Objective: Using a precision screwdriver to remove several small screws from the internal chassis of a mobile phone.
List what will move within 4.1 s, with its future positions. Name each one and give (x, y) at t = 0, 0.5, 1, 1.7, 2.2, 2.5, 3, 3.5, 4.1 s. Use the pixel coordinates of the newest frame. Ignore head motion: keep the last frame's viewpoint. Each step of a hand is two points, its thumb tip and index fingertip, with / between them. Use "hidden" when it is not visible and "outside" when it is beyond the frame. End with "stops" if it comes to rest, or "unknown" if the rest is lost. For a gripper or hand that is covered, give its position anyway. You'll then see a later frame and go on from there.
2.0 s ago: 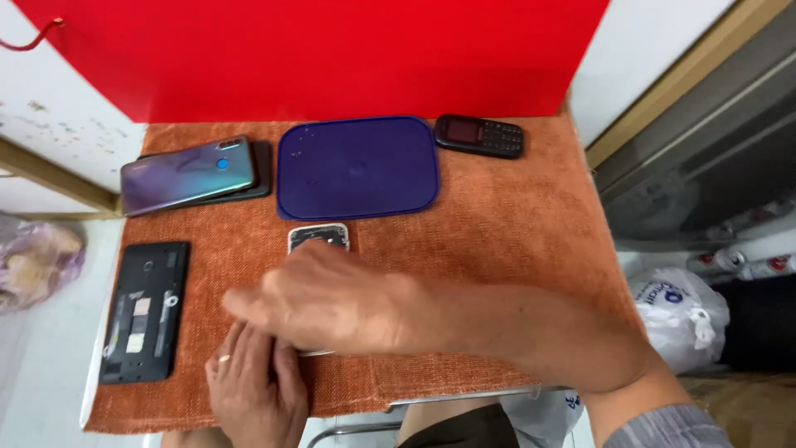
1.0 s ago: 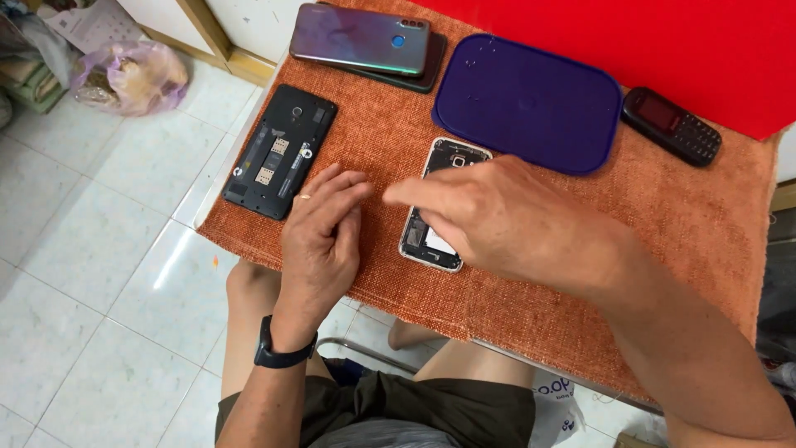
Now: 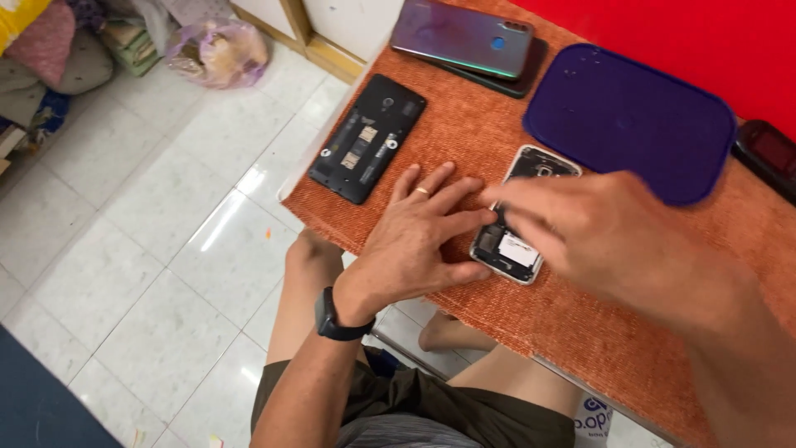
small yellow-handled precision screwdriver: (512, 214) (529, 204) (513, 203) (524, 206) (508, 201) (507, 210) (524, 207) (524, 205) (509, 197)
right hand: (514, 220)/(485, 194) (501, 199)/(494, 167) (509, 192)/(485, 178) (503, 206)/(486, 170) (502, 200)/(488, 176) (510, 215)/(469, 178) (525, 208)/(480, 159) (500, 211)/(483, 170) (502, 197)/(491, 182)

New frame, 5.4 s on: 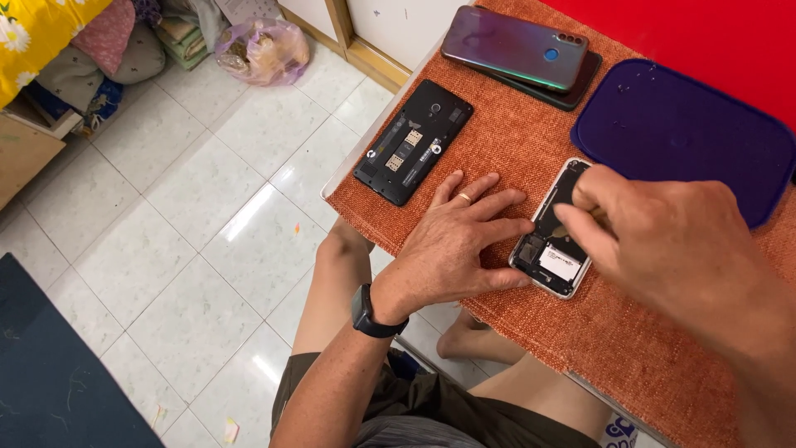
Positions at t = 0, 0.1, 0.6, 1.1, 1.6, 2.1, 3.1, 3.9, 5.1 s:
left hand: (528, 283)/(533, 227) (529, 284)/(533, 227) (530, 282)/(534, 228) (529, 285)/(533, 226) (525, 282)/(540, 224) (527, 282)/(536, 238) (529, 282)/(541, 228) (528, 282)/(538, 243) (537, 304)/(553, 212)
right hand: (564, 212)/(601, 216) (575, 232)/(558, 216) (552, 231)/(515, 194) (574, 223)/(535, 184) (571, 234)/(533, 172) (558, 223)/(532, 191) (560, 242)/(520, 206) (564, 225)/(531, 194) (570, 243)/(526, 198)

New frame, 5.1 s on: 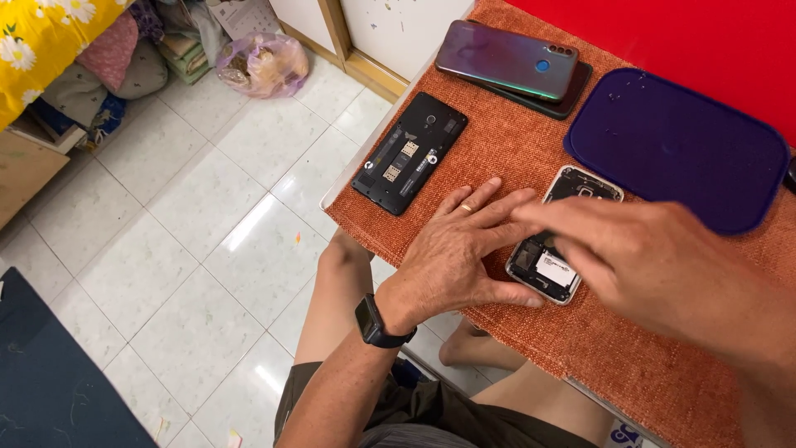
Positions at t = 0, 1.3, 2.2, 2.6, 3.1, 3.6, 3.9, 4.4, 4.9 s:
small yellow-handled precision screwdriver: (552, 241) (542, 228) (537, 230) (542, 232) (549, 235) (555, 237) (553, 240) (559, 238) (567, 235)
left hand: (533, 310)/(547, 219) (531, 295)/(533, 235) (530, 292)/(533, 235) (529, 291)/(534, 212) (530, 292)/(542, 225) (529, 292)/(532, 248) (528, 292)/(530, 248) (529, 291)/(533, 246) (527, 292)/(538, 248)
right hand: (563, 248)/(519, 205) (558, 238)/(515, 203) (549, 241)/(511, 203) (555, 245)/(516, 211) (562, 239)/(524, 204) (573, 219)/(564, 220) (586, 237)/(567, 225) (560, 223)/(538, 198) (571, 241)/(532, 186)

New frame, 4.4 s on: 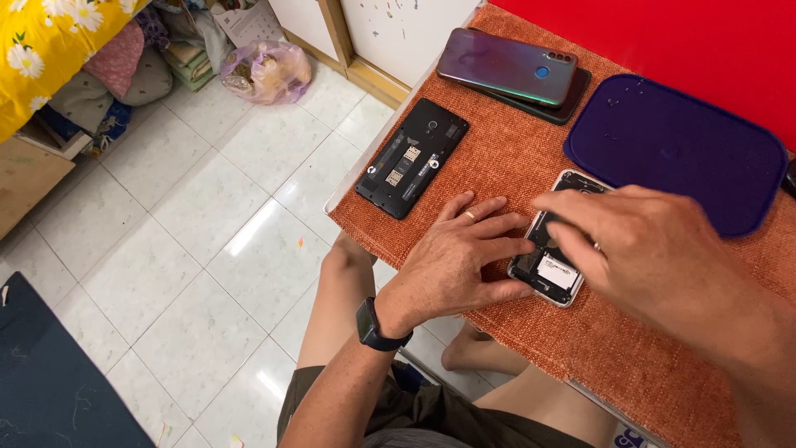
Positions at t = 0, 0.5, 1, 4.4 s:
right hand: (559, 226)/(538, 202) (571, 244)/(532, 189) (571, 224)/(561, 218) (564, 229)/(541, 200)

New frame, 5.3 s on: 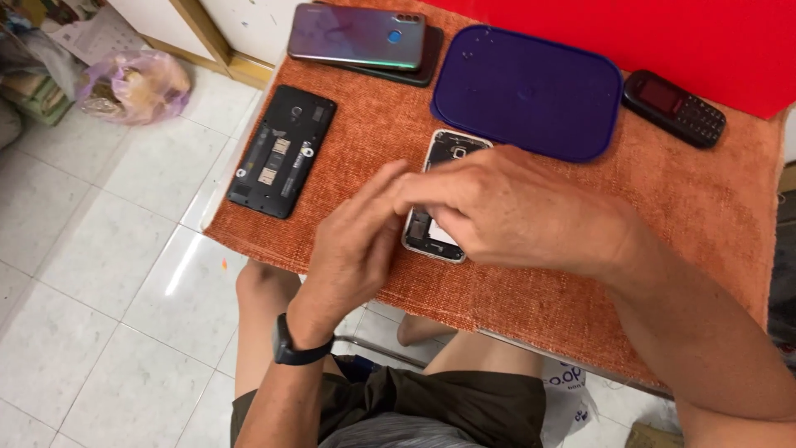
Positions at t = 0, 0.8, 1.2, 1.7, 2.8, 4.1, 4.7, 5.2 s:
small yellow-handled precision screwdriver: hidden (434, 202) hidden hidden (428, 200) hidden (433, 183) (446, 177)
left hand: (389, 214)/(411, 183) (404, 211)/(411, 195) (400, 210)/(413, 203) (402, 209)/(413, 201) (383, 219)/(412, 209) (396, 217)/(413, 197) (422, 237)/(418, 195) (422, 237)/(418, 196)
right hand: (431, 203)/(386, 209) (431, 196)/(395, 182) (419, 192)/(407, 189) (436, 191)/(431, 190) (418, 174)/(399, 159) (421, 189)/(391, 156) (435, 192)/(397, 160) (439, 187)/(412, 157)

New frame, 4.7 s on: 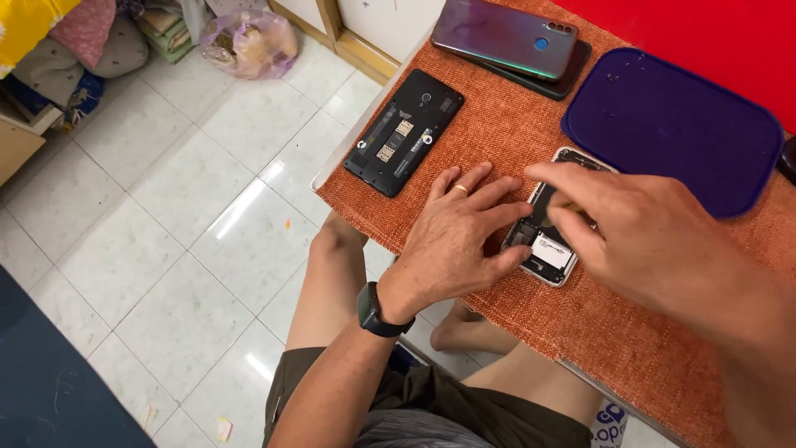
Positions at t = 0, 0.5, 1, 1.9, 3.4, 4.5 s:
left hand: (527, 253)/(532, 211) (528, 253)/(532, 211) (528, 254)/(533, 214) (528, 280)/(531, 210) stops
right hand: (562, 212)/(528, 171) (566, 208)/(545, 171) (567, 217)/(531, 169) (557, 197)/(552, 195) (554, 211)/(535, 190) (553, 210)/(519, 187)

